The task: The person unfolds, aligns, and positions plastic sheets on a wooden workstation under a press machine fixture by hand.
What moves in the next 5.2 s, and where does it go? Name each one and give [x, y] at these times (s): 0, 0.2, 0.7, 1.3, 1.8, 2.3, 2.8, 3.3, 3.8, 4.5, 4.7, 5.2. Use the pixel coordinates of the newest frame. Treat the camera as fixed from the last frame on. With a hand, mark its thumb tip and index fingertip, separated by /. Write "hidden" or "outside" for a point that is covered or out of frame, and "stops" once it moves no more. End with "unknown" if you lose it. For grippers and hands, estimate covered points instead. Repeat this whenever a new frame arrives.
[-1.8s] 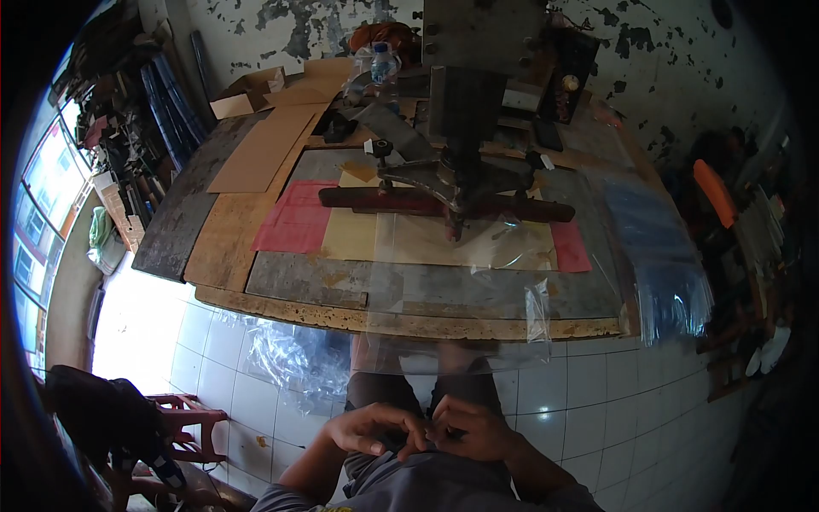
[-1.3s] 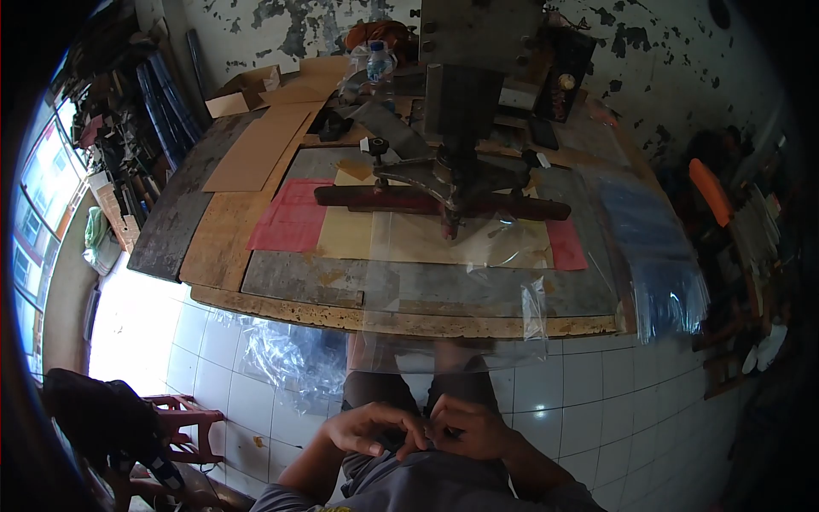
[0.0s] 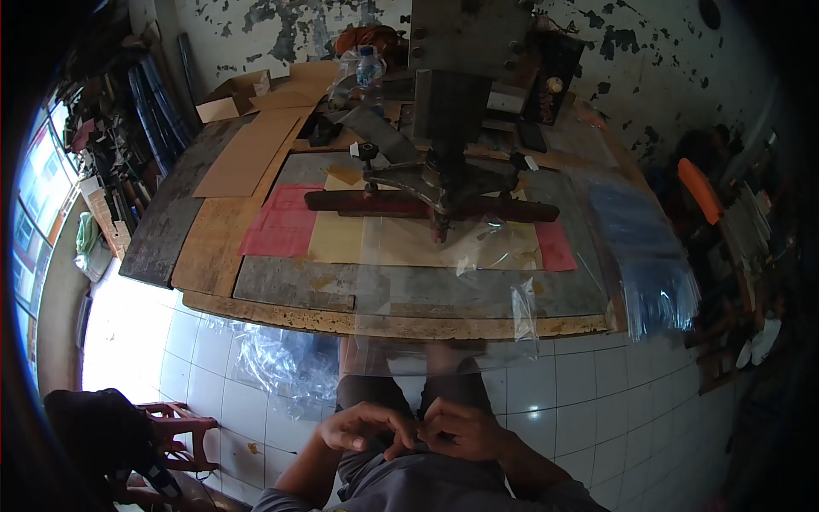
right hand: [427, 443]/[426, 437] [426, 442]/[426, 437] [427, 444]/[432, 439] [426, 437]/[430, 433] [428, 423]/[428, 416] [428, 424]/[427, 417] [428, 428]/[425, 421] [428, 428]/[427, 422] [430, 430]/[428, 418] [430, 439]/[424, 429] stops

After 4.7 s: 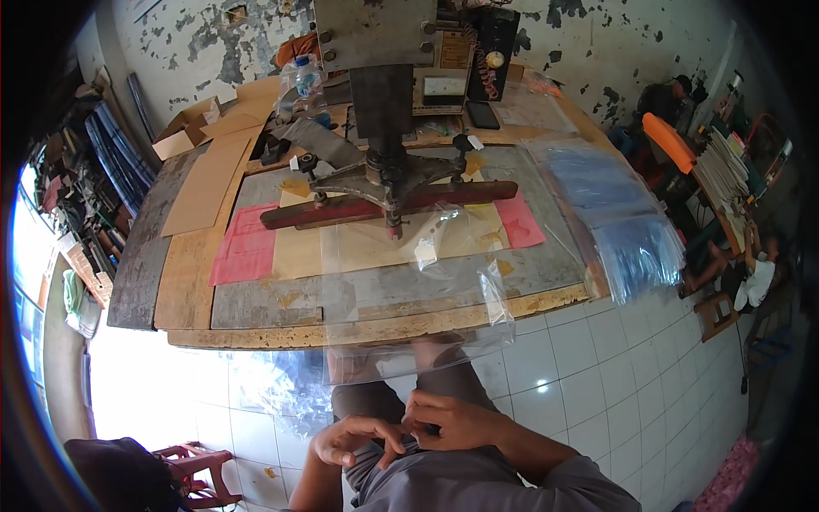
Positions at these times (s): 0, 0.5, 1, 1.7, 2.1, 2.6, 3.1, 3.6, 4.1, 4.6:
left hand: [342, 462]/[401, 446] [340, 461]/[397, 447] [339, 459]/[398, 443] [341, 457]/[396, 441] [340, 449]/[392, 438] [349, 452]/[398, 435] [326, 383]/[315, 362] [325, 351]/[317, 326] stops
right hand: [418, 438]/[412, 431] [419, 439]/[411, 430] [417, 437]/[413, 430] [415, 437]/[413, 430] [415, 435]/[412, 427] [414, 426]/[411, 421] [477, 343]/[481, 317] [493, 336]/[483, 309] [487, 333]/[481, 311] [485, 333]/[481, 311]

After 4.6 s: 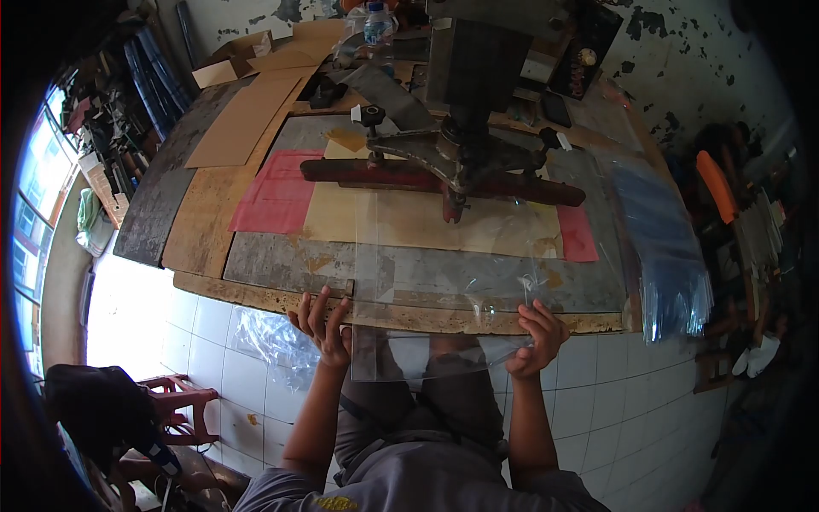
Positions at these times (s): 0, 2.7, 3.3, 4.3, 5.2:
clear plastic sheet: [444, 282] [444, 283] [444, 283] [447, 287] [464, 299]

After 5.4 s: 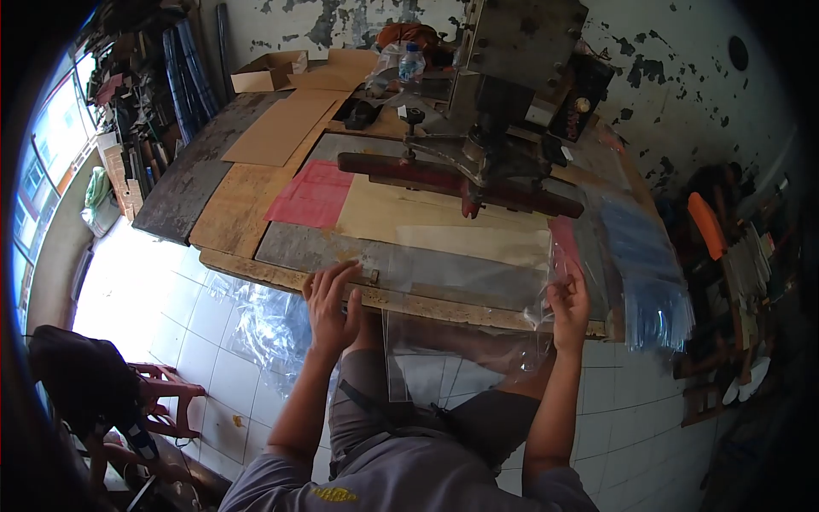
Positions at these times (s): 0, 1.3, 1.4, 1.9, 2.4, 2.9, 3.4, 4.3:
clear plastic sheet: [471, 311] [455, 293] stops
left hand: [359, 291]/[356, 265] [383, 251]/[371, 222] [383, 251]/[372, 221] [383, 251]/[372, 220] [381, 256]/[376, 230] [383, 255]/[377, 227] [384, 254]/[377, 228] [384, 259]/[385, 245]
right hand: [550, 288]/[564, 260] [542, 293]/[559, 263] [542, 292]/[558, 263] [542, 295]/[557, 263] [543, 306]/[549, 276] stops

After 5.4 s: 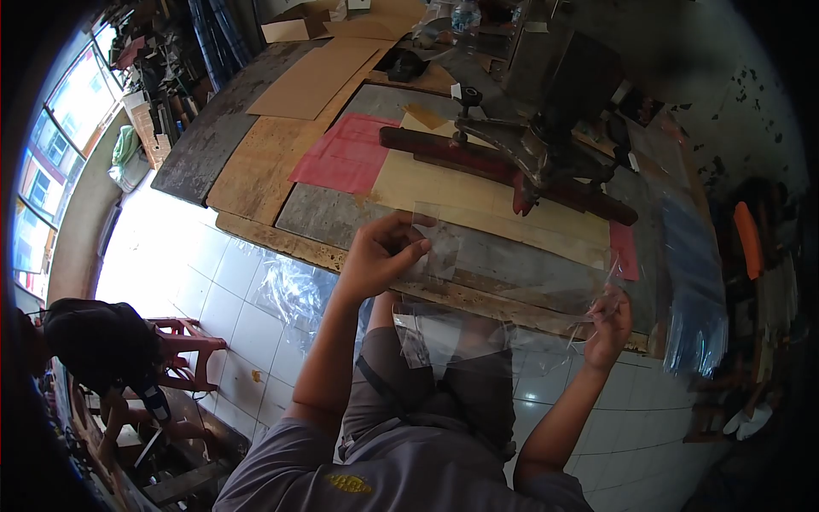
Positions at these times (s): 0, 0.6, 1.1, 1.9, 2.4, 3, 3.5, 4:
clear plastic sheet: [504, 292] [511, 304] [511, 297] [516, 304] [517, 304] [508, 297] stops
left hand: [426, 246]/[426, 224] [439, 272]/[442, 255] [410, 224]/[415, 211] [316, 210]/[329, 171] [344, 210]/[348, 171] [429, 247]/[425, 236] [436, 252]/[435, 249] [436, 253]/[434, 248]

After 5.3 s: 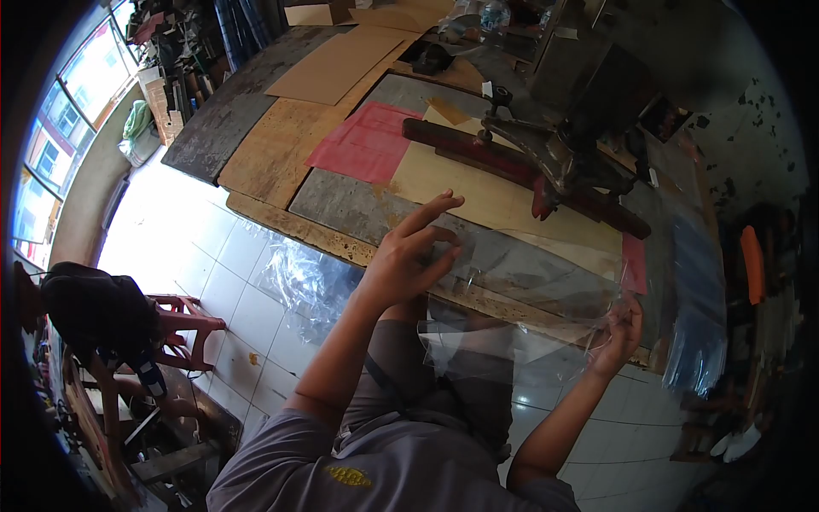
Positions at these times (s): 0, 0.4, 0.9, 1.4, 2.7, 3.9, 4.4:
left hand: [455, 251]/[453, 245] [455, 248]/[454, 241] [449, 241]/[448, 233] [444, 235]/[444, 227] [444, 231]/[443, 224] [417, 222]/[417, 193] [411, 227]/[410, 198]
right hand: [613, 315]/[624, 292] [613, 319]/[624, 295] [613, 319]/[623, 293] [612, 321]/[627, 294] [573, 331]/[587, 301] [609, 321]/[623, 291] [610, 317]/[624, 288]

